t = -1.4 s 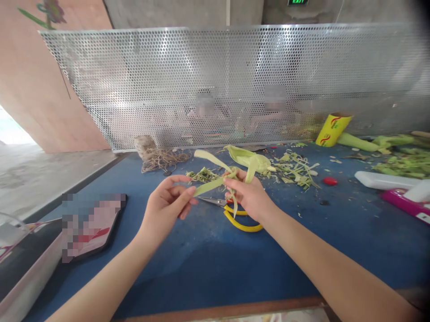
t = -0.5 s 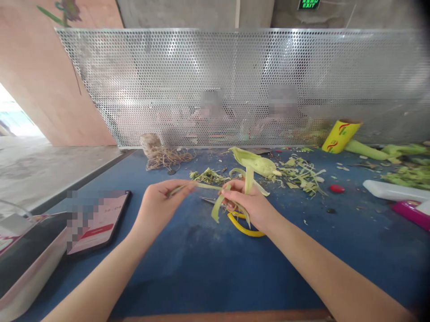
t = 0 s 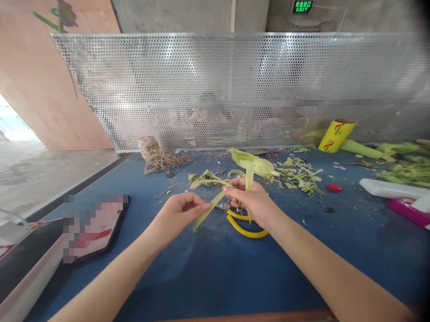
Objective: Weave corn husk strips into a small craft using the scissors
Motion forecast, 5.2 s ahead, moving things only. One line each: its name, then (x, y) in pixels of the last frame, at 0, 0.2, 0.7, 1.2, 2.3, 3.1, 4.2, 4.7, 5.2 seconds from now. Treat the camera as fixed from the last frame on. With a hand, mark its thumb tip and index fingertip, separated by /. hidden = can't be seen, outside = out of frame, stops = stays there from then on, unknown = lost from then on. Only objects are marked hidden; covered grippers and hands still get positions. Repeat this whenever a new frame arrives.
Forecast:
woven green corn husk strips: (227, 188) (224, 189) (208, 200) (208, 204) (210, 203) (203, 200) (209, 201) (213, 199) (219, 194)
left hand: (213, 205)/(205, 213) (215, 207)/(211, 210) (207, 197)/(211, 197) (214, 210)/(208, 223) (213, 208)/(206, 216) (211, 201)/(207, 197) (211, 196)/(212, 188) (212, 201)/(208, 204) (208, 206)/(209, 207)
right hand: (223, 190)/(225, 190) (219, 193)/(223, 192) (218, 206)/(211, 197) (218, 207)/(215, 210) (221, 207)/(224, 209) (220, 212)/(224, 214) (210, 216)/(207, 187) (211, 209)/(207, 205) (214, 207)/(213, 200)

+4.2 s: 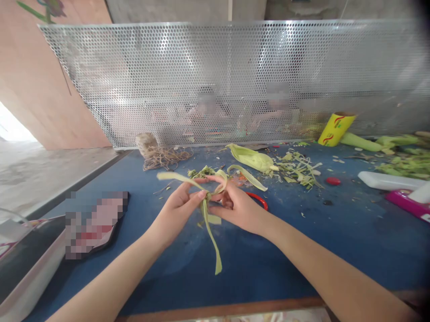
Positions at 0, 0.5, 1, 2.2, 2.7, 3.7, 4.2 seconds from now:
woven green corn husk strips: (208, 196) (213, 194) (218, 189) (214, 205) (211, 196) (208, 202) (211, 198)
left hand: (210, 191)/(211, 184) (212, 196)/(207, 199) (208, 201)/(208, 202) (196, 185)/(196, 196) (211, 202)/(211, 193) (215, 205)/(217, 201) (215, 206)/(211, 190)
right hand: (210, 211)/(207, 182) (211, 204)/(206, 200) (213, 202)/(212, 195) (209, 214)/(209, 213) (220, 199)/(210, 198) (217, 203)/(218, 205) (221, 197)/(220, 194)

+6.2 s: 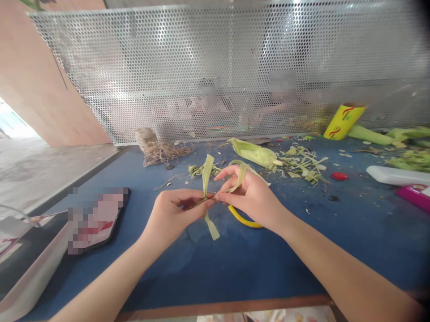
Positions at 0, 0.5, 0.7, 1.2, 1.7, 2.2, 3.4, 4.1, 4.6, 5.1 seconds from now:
woven green corn husk strips: (206, 198) (211, 200) (212, 199) (214, 196) (210, 202) (212, 198) (215, 197) (213, 191) (212, 193) (200, 191)
left hand: (214, 204)/(214, 201) (214, 206)/(204, 173) (213, 205)/(193, 166) (213, 205)/(190, 164) (207, 192)/(190, 165) (192, 176)/(181, 168) (218, 211)/(203, 182) (207, 199)/(206, 185) (212, 199)/(217, 192) (209, 190)/(216, 187)
right hand: (218, 197)/(219, 182) (212, 205)/(208, 193) (209, 206)/(210, 203) (214, 199)/(217, 199) (207, 209)/(214, 215) (215, 191)/(210, 205) (213, 198)/(215, 196) (218, 192)/(210, 192) (230, 175)/(229, 179) (230, 179)/(227, 176)

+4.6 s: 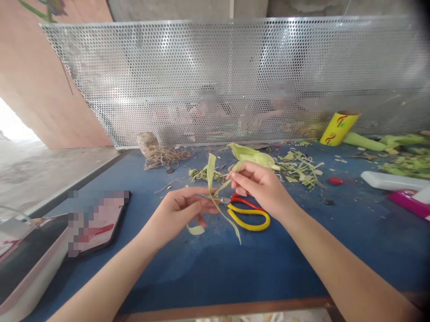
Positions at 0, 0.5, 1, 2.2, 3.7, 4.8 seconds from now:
woven green corn husk strips: (212, 196) (201, 194) (199, 192) (205, 197) (214, 211) (216, 212)
left hand: (212, 202)/(217, 195) (209, 193)/(216, 190) (203, 189)/(209, 181) (209, 199)/(210, 191) (217, 211)/(220, 219) (224, 221)/(226, 227)
right hand: (230, 178)/(229, 183) (230, 183)/(226, 180) (205, 230)/(197, 230) (224, 198)/(213, 197) (226, 211)/(230, 214) (219, 210)/(211, 167)

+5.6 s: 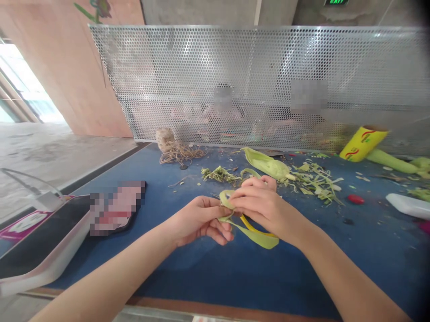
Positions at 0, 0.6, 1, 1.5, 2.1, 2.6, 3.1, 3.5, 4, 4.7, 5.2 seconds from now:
left hand: (234, 212)/(235, 219) (240, 211)/(235, 228) (236, 205)/(226, 225) (234, 210)/(228, 226) (237, 203)/(237, 226) (232, 196)/(236, 219) (226, 219)/(236, 190) (223, 224)/(231, 179) (229, 224)/(234, 182) (226, 221)/(230, 176) (229, 219)/(227, 172)
right hand: (238, 208)/(226, 212) (231, 210)/(226, 202) (239, 202)/(238, 205) (238, 203)/(231, 197) (245, 201)/(221, 192) (238, 207)/(228, 205) (237, 209)/(236, 211) (239, 213)/(238, 212) (244, 214)/(240, 212) (244, 211)/(238, 211) (242, 213)/(237, 211)

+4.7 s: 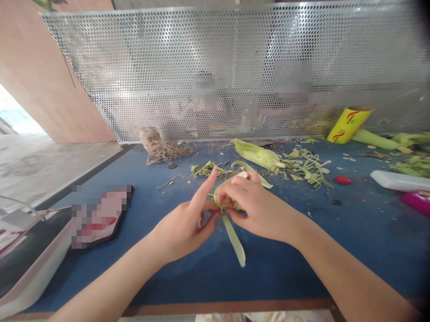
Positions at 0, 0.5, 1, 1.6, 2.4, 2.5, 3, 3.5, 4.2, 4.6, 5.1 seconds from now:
woven green corn husk strips: (222, 208) (221, 210) (219, 206) (221, 201) (219, 199) (220, 200) (216, 194) (212, 195) (213, 191) (215, 197) (211, 199)
left hand: (215, 219)/(215, 172) (217, 217)/(211, 168) (217, 208)/(213, 171) (216, 207)/(211, 169) (215, 201)/(215, 175) (214, 203)/(215, 174) (215, 200)/(212, 171) (211, 195)/(210, 169) (212, 189)/(209, 176) (220, 197)/(217, 190) (213, 191)/(207, 205)
right hand: (232, 207)/(226, 207) (230, 209)/(224, 208) (231, 202)/(226, 203) (231, 199)/(226, 198) (230, 195)/(227, 199) (231, 195)/(229, 199) (227, 199)/(223, 203) (229, 200)/(225, 200) (222, 199)/(221, 189) (227, 194)/(208, 189) (227, 195)/(211, 189)

